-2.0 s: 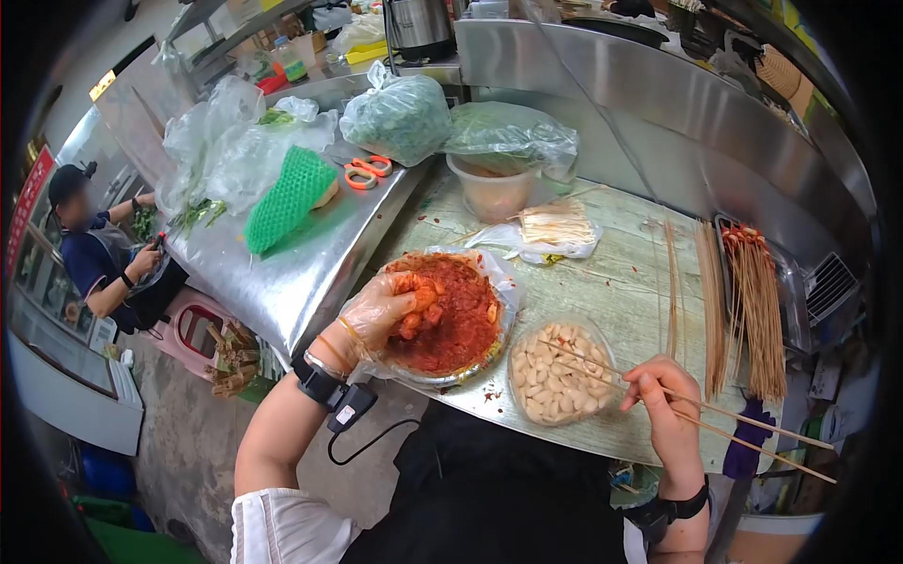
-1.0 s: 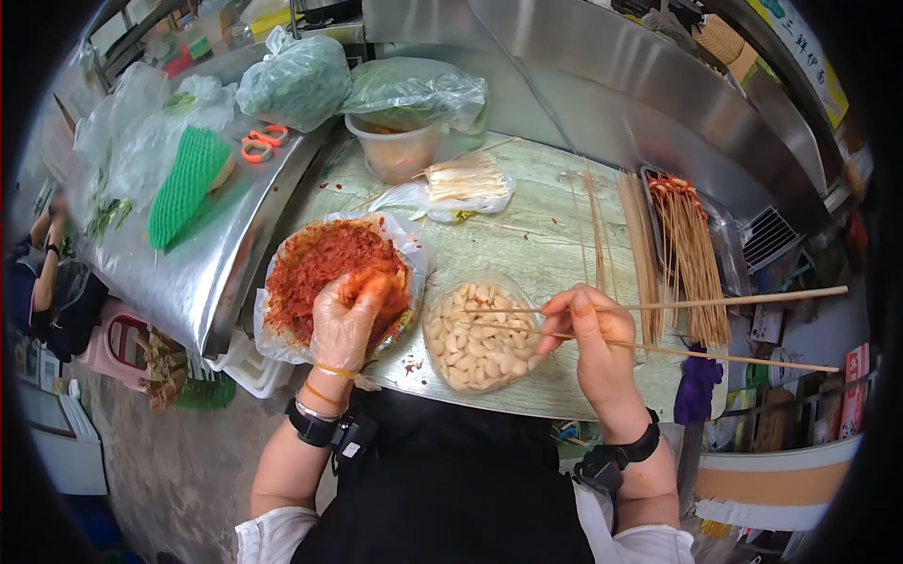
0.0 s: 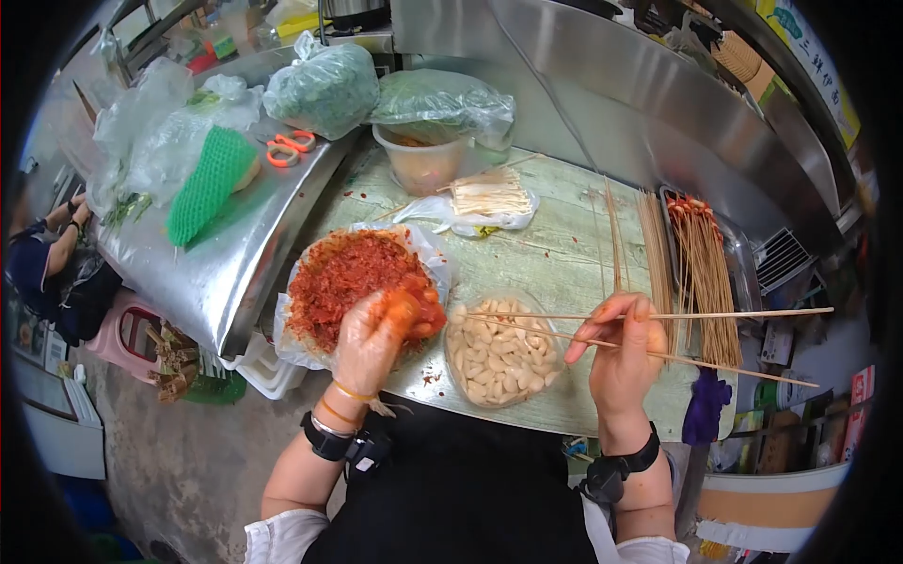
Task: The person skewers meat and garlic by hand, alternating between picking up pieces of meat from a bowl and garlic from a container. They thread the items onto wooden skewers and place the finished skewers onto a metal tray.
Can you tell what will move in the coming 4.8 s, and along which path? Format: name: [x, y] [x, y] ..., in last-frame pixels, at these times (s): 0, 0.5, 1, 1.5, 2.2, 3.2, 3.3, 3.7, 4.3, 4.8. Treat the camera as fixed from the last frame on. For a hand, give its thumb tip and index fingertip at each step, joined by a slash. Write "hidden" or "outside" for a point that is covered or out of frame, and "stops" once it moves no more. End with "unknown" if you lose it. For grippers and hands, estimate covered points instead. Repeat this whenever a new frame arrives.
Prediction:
pair of wooden skewers: [649, 334] [621, 350] [607, 388] [604, 408] [577, 435] [506, 432] [504, 432] [485, 433] [463, 412] [457, 400]
piece of red marinated meat: [409, 313] [416, 315] [417, 307] [421, 312] [419, 311] [395, 300] [394, 301] [382, 295] [382, 294] [387, 289]
peeled garlic clove: hidden [421, 306] [403, 290] [407, 297] [404, 296] [385, 286] [384, 285] [373, 280] stops
left hand: [412, 311]/[419, 290] [427, 325]/[421, 296] [388, 310]/[405, 280] [390, 315]/[405, 285] [387, 307]/[402, 288] [376, 303]/[378, 283] [375, 302]/[376, 282] [365, 295]/[368, 278] [366, 293]/[369, 279] [377, 294]/[382, 277]
right hand: [641, 301]/[599, 317] [597, 308]/[554, 325] [598, 358]/[559, 356] [584, 386]/[546, 371] [521, 415]/[514, 393] [450, 382]/[452, 378] [444, 381]/[445, 378] [427, 381]/[426, 374] [416, 378]/[416, 335] [432, 373]/[418, 351]

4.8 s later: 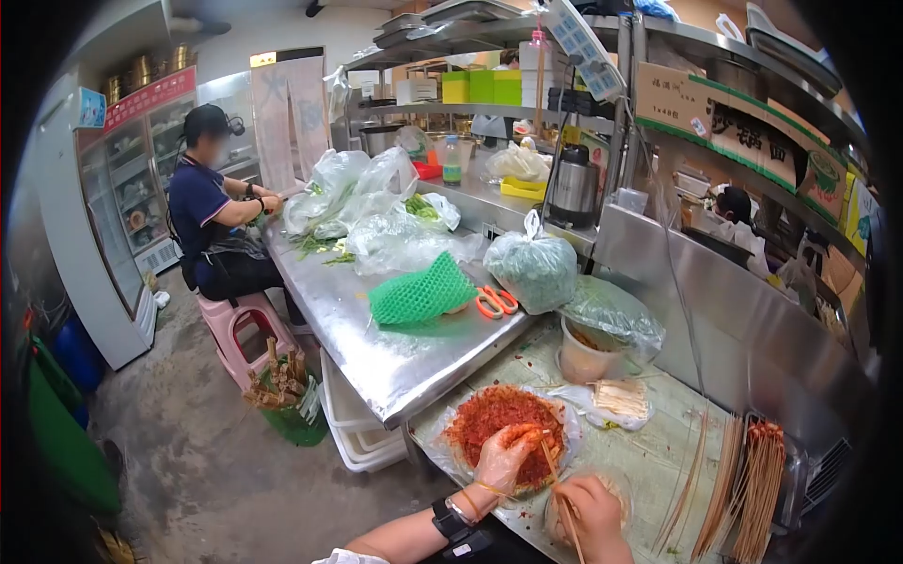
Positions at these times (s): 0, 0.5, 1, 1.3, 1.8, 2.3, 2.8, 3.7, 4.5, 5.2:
pair of wooden skewers: [569, 517] [577, 522] [594, 512] [721, 496] [765, 485] hidden hidden hidden hidden hidden
pair of wooden skewers: hidden hidden hidden hidden hidden hidden [707, 487] [699, 502] [715, 524] [724, 527]
piece of red marinated meat: [540, 439] [541, 439] [532, 429] [691, 407] [773, 430] hidden hidden hidden hidden hidden
piece of red marinated meat: hidden hidden hidden hidden hidden hidden hidden [492, 439] [512, 425] [532, 438]
peeled garlic clove: [543, 431] [545, 433] [530, 423] [689, 399] hidden hidden hidden hidden hidden hidden
left hand: [533, 439]/[540, 429] [532, 442]/[538, 430] [523, 429]/[521, 418] [528, 429]/[527, 410] [521, 432]/[522, 417] [525, 435]/[531, 425] [526, 438]/[533, 427] [493, 437]/[492, 428] [512, 423]/[521, 421] [533, 440]/[542, 441]
right hand: [559, 498]/[563, 480] [568, 505]/[570, 491] [588, 516]/[590, 504] [730, 502]/[724, 492] [780, 479]/[772, 473] [691, 488]/[697, 488] [703, 483]/[704, 484] [696, 493]/[680, 502] [689, 500]/[668, 510] [685, 505]/[666, 515]

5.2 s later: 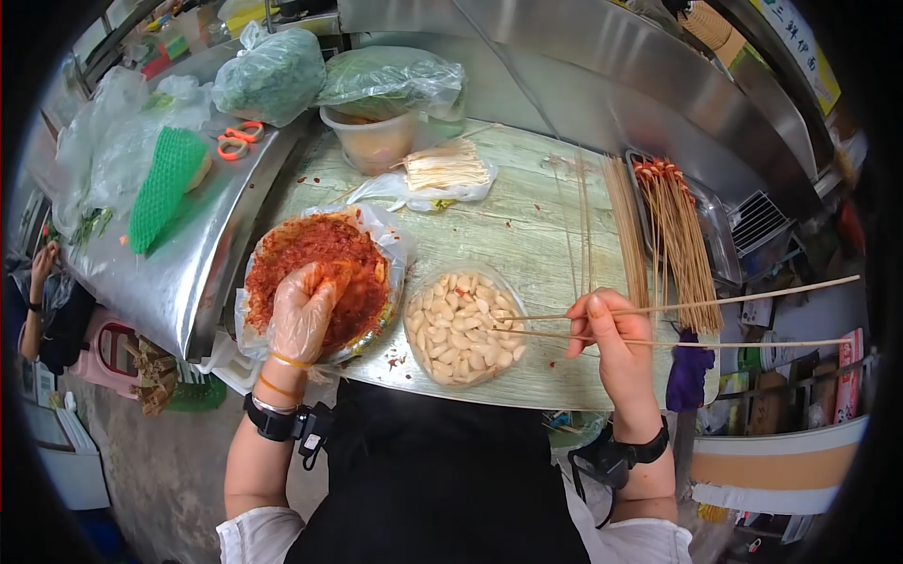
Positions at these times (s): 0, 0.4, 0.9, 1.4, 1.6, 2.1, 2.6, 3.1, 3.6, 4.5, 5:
pair of wooden skewers: [674, 326] [653, 305] [644, 298] [575, 307] [583, 304] [577, 298] [557, 311] [562, 326] [568, 327] [572, 358] [580, 398]
piece of red marinated meat: [330, 276] [339, 282] [327, 279] [319, 269] [311, 274] [311, 276] [333, 309] [346, 315] [349, 319] [359, 301] [356, 296]
peeled garlic clove: hidden [471, 323] [463, 316] [350, 293] [359, 289] [373, 291] [319, 293] [340, 298] [344, 302] [342, 288] [333, 286]
left hand: [332, 278]/[347, 273] [337, 290]/[341, 277] [333, 283]/[334, 282] [328, 278]/[338, 282] [318, 277]/[317, 281] [322, 277]/[330, 255] [303, 277]/[346, 272] [313, 297]/[351, 286] [317, 299]/[354, 282] [330, 300]/[341, 274] [321, 297]/[338, 270]
right hand: [595, 300]/[572, 318] [559, 290]/[539, 310] [584, 274]/[559, 298] [495, 270]/[468, 293] [502, 265]/[475, 288] [516, 259]/[494, 284] [490, 270]/[457, 288] [464, 288]/[442, 302] [480, 290]/[454, 307] [514, 316]/[475, 327] [515, 354]/[480, 349]

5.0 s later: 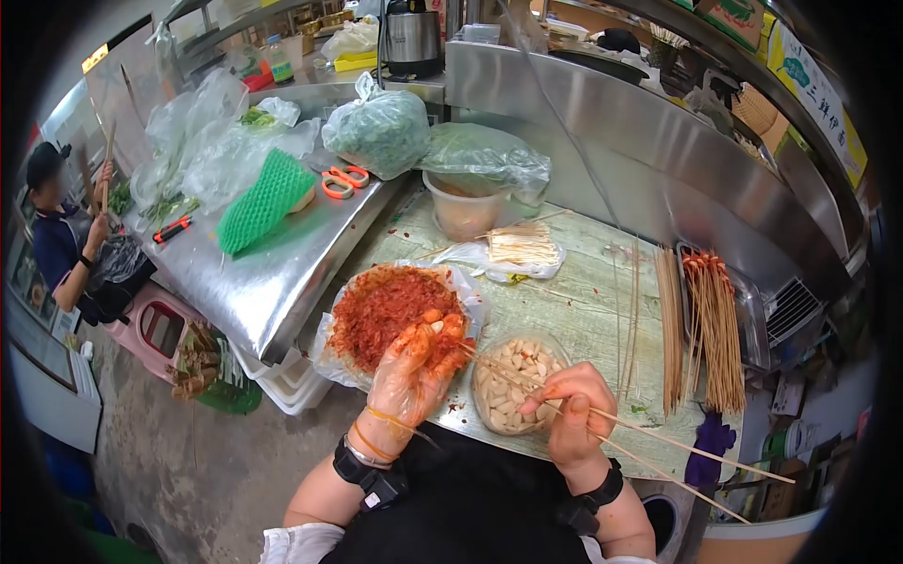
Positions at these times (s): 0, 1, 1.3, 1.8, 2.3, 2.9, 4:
pair of wooden skewers: [618, 433] [585, 446] [574, 457] [547, 456] [572, 427] [567, 441] [504, 471]
piece of red marinated meat: [449, 340] [449, 343] [448, 341] [436, 337] [433, 338] [431, 342] [427, 344]
right hand: [576, 394]/[547, 392] [537, 405]/[522, 399] [521, 409]/[509, 403] [489, 401]/[485, 393] [501, 375]/[491, 375] [488, 382]/[481, 380] [441, 375]/[444, 334]

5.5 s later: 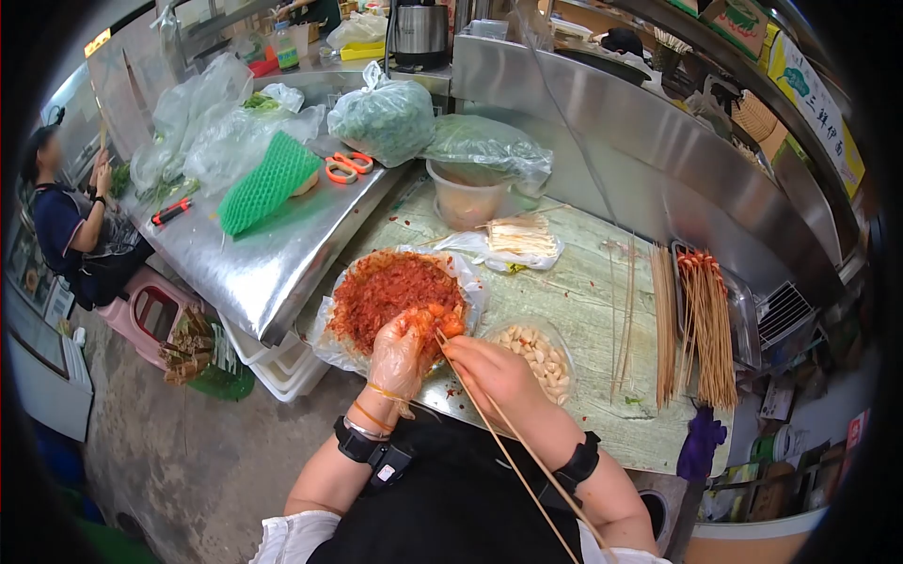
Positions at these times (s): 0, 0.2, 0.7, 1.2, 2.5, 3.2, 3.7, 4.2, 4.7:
pair of wooden skewers: [522, 454] [510, 420] [516, 361] [636, 350] hidden hidden hidden hidden hidden
bunch of meat and garlic skewers: [708, 327] [708, 327] [708, 327] [708, 327] [710, 318] [713, 307] [715, 300] [728, 324] [725, 323]
piece of red marinated meat: [437, 327] [409, 308] [394, 294] [518, 254] hidden hidden hidden hidden hidden
peeled garlic clove: hidden hidden [380, 284] [505, 244] hidden hidden hidden hidden hidden
left hand: [421, 317]/[432, 306] [403, 303]/[402, 281] [403, 302]/[382, 269] [397, 294]/[382, 265] [409, 308]/[398, 288] unknown
right hand: [459, 371]/[454, 353] [475, 396]/[468, 373] [535, 367]/[532, 342] [677, 383]/[660, 369] [699, 386]/[732, 349] unknown

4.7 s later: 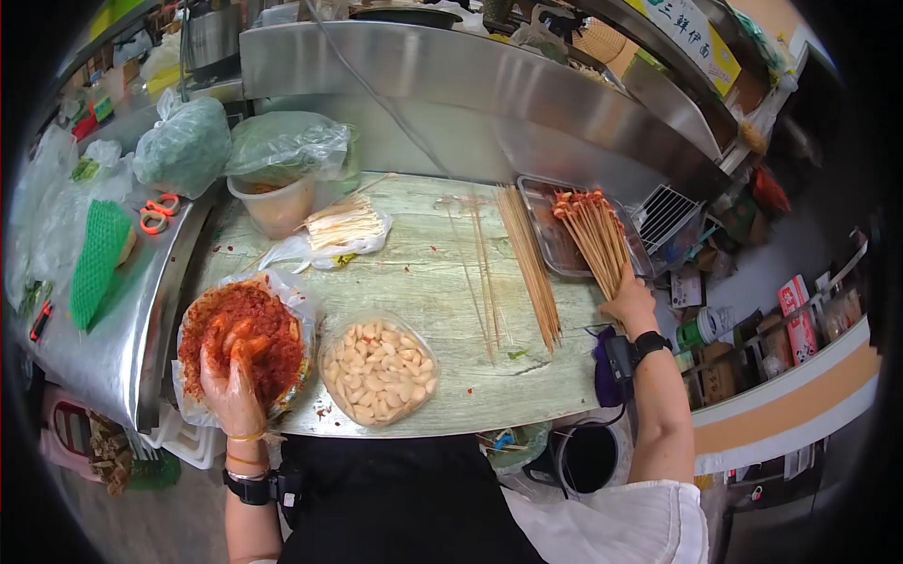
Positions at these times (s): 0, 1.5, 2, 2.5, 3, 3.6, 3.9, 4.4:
pair of wooden skewers: hidden [508, 275] [546, 205] [674, 328] [542, 508] [761, 470] [766, 458] hidden
pile of bare wooden skewers: [529, 265] [499, 273] stops
right hand: [609, 309]/[630, 266] [503, 278]/[514, 280] [542, 252]/[541, 268] [697, 328]/[667, 305] [683, 506]/[642, 534] unknown

